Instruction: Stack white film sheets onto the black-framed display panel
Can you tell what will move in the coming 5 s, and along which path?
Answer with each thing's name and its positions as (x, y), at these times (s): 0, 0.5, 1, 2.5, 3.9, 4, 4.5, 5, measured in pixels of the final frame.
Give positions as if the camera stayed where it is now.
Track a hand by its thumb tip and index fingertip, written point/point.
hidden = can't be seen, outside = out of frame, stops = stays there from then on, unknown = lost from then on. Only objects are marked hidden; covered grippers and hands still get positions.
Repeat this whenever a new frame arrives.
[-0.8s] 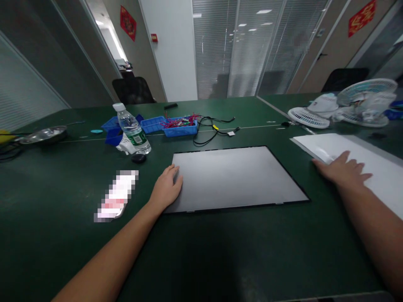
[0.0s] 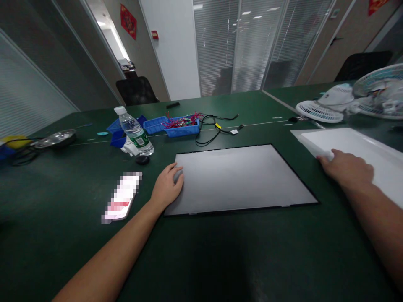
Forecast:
translucent matte film sheet: (364, 159) (355, 160) (289, 151) (239, 180) (233, 177) stops
glossy white film sheet: hidden hidden (354, 158) (354, 158) (360, 161) (341, 156) (262, 178) (249, 178)
left hand: (183, 175)/(183, 168) (183, 175)/(182, 168) (180, 174)/(181, 168) (190, 181)/(185, 169) (185, 179)/(184, 169) stops
right hand: (318, 155)/(333, 153) (313, 153)/(327, 152) (299, 156)/(302, 148) (283, 163)/(286, 155) (324, 152)/(334, 147) (312, 153)/(317, 142) (266, 190)/(255, 175) unknown

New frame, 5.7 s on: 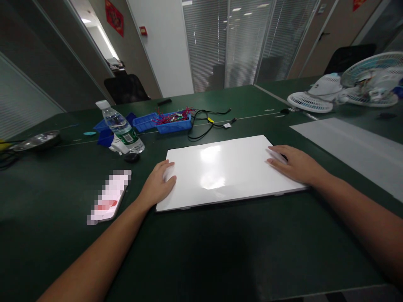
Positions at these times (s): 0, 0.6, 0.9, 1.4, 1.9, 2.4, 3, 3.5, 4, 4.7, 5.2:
translucent matte film sheet: (356, 148) (356, 148) (360, 150) hidden (259, 163) (258, 166) (232, 171) (229, 172) (227, 172) stops
right hand: (269, 161)/(267, 149) (312, 143)/(337, 137) (318, 144)/(338, 148) (298, 147)/(296, 140) (263, 185)/(251, 175) (294, 149)/(303, 144) (288, 151)/(292, 147) (286, 151)/(286, 147) (284, 151)/(283, 148) (280, 154)/(283, 151) (274, 155)/(279, 152)

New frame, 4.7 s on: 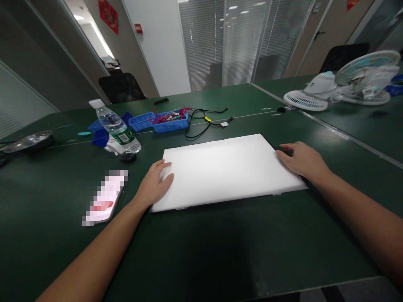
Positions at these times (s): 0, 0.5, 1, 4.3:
black-framed display panel: (223, 171) (223, 171) (224, 170) (337, 212)
translucent matte film sheet: (222, 170) (222, 169) (224, 169) (356, 206)
left hand: (172, 174)/(170, 165) (174, 175)/(171, 165) (175, 176)/(172, 165) (278, 176)/(272, 170)
right hand: (277, 152)/(280, 149) (271, 153)/(276, 150) (276, 152)/(275, 151) (352, 241)/(330, 199)

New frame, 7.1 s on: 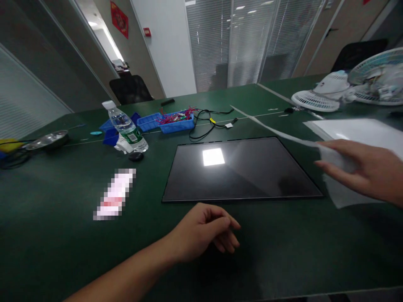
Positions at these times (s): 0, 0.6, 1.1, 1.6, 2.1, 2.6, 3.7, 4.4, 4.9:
glossy white film sheet: (368, 136) (368, 136) (368, 136) (368, 136) (362, 142) (323, 139) (245, 167) (244, 168) (232, 168)
translucent matte film sheet: (312, 149) (234, 166) (237, 170) (230, 168) (230, 168) (230, 168) (230, 168) (230, 168) hidden
left hand: (231, 215)/(237, 225) (175, 172)/(174, 162) (184, 179)/(182, 167) (180, 178)/(178, 169) (181, 181)/(177, 167) (182, 181)/(176, 168) (181, 179)/(176, 168) stops
right hand: (323, 166)/(316, 147) (261, 197)/(239, 179) (289, 149)/(293, 148) (305, 141)/(309, 133) (340, 150)/(360, 148) (310, 137)/(319, 124) (259, 175)/(248, 160) (297, 148)/(299, 148) (290, 148)/(291, 149)

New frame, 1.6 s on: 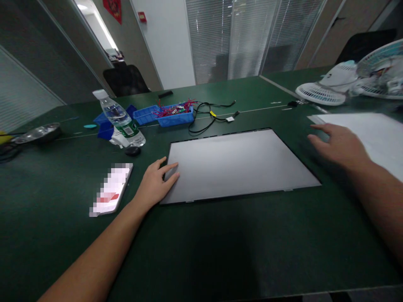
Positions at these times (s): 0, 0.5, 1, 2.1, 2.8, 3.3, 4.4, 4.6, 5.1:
translucent matte film sheet: hidden hidden (375, 141) (375, 141) (375, 141) (375, 141) (369, 138) (357, 138) (276, 151)
glossy white film sheet: (372, 141) (369, 137) (335, 133) (249, 163) (245, 163) (233, 164) (228, 165) stops
right hand: (309, 136)/(313, 128) (342, 145)/(363, 143) (316, 132)/(325, 118) (261, 171)/(250, 156) (300, 143)/(302, 144) (293, 143)/(294, 144) (339, 143)/(352, 141) (336, 143)/(343, 139) (283, 158)/(272, 148)

